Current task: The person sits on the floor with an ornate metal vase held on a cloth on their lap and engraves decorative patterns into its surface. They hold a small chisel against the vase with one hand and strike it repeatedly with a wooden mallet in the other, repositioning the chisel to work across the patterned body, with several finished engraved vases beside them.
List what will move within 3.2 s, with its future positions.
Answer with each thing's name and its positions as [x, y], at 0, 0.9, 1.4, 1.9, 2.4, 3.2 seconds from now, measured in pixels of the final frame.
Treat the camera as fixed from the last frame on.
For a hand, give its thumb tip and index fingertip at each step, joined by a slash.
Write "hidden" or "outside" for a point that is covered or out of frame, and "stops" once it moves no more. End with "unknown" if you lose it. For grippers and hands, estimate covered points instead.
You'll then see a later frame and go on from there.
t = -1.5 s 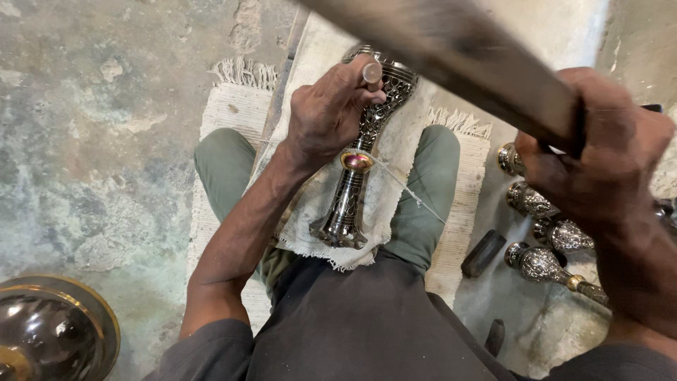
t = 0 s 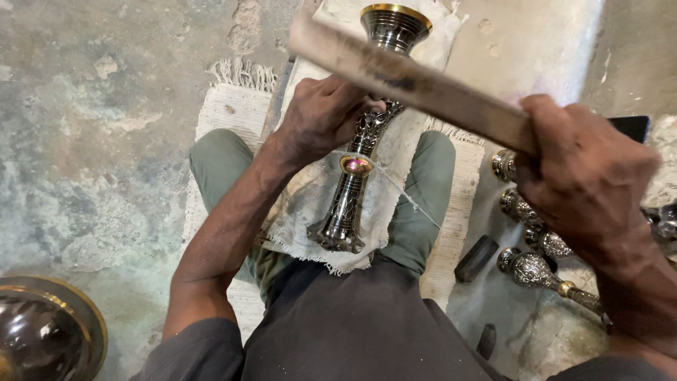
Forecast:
wooden mallet stick: [428, 90] [497, 84] [448, 84] [520, 74] [454, 58] [433, 78]
small metal chisel: hidden [399, 74] [392, 72] [386, 71] [382, 78] hidden
left hand: [374, 104]/[373, 91] [388, 97]/[398, 62] [380, 91]/[387, 73] [385, 90]/[386, 52] [378, 93]/[383, 62] [374, 96]/[385, 69]
right hand: [520, 135]/[529, 113] [526, 146]/[559, 112] [514, 141]/[535, 116] [529, 136]/[559, 104] [530, 125]/[541, 94] [515, 135]/[528, 99]

